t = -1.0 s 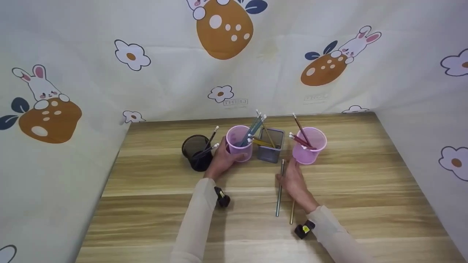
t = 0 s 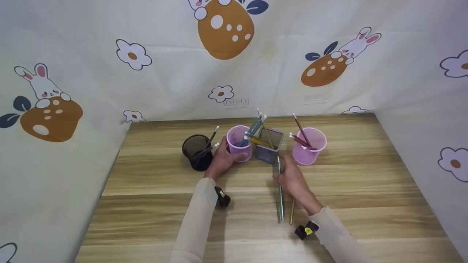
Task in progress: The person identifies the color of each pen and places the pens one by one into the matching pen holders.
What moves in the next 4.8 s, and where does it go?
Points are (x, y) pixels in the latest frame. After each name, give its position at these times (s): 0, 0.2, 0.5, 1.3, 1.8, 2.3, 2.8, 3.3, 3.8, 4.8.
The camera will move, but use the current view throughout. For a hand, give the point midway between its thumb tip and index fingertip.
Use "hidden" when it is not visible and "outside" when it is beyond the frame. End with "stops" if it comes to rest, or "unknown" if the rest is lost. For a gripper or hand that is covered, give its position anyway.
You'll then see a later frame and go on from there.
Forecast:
teal pencil with white eraser: (280, 188) (279, 188) (277, 184) (267, 126) (260, 118) (256, 127) (253, 130) (254, 131) hidden hidden
left hand: (237, 146) (237, 147) (237, 147) (236, 147) (237, 147) (237, 147) (237, 146) (237, 146) (236, 156) (265, 152)
right hand: (274, 168) (273, 165) (272, 159) (278, 111) (272, 103) (264, 115) (259, 122) (264, 124) (282, 141) (294, 178)

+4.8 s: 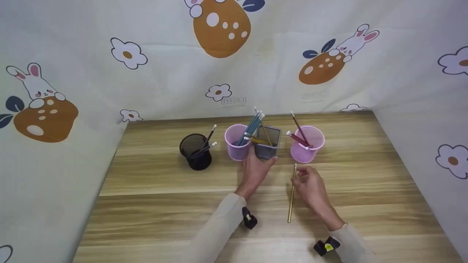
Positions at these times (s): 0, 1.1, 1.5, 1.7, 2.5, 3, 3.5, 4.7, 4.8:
yellow pencil with white eraser: (292, 193) (297, 196) (297, 192) (294, 188) (288, 143) (290, 122) (284, 122) (284, 132) (284, 133)
left hand: (262, 151) (265, 148) (264, 148) (265, 148) (264, 149) (264, 150) (264, 149) (260, 158) (257, 162)
right hand: (292, 177) (292, 176) (290, 170) (288, 165) (291, 124) (299, 104) (292, 106) (290, 119) (291, 119)

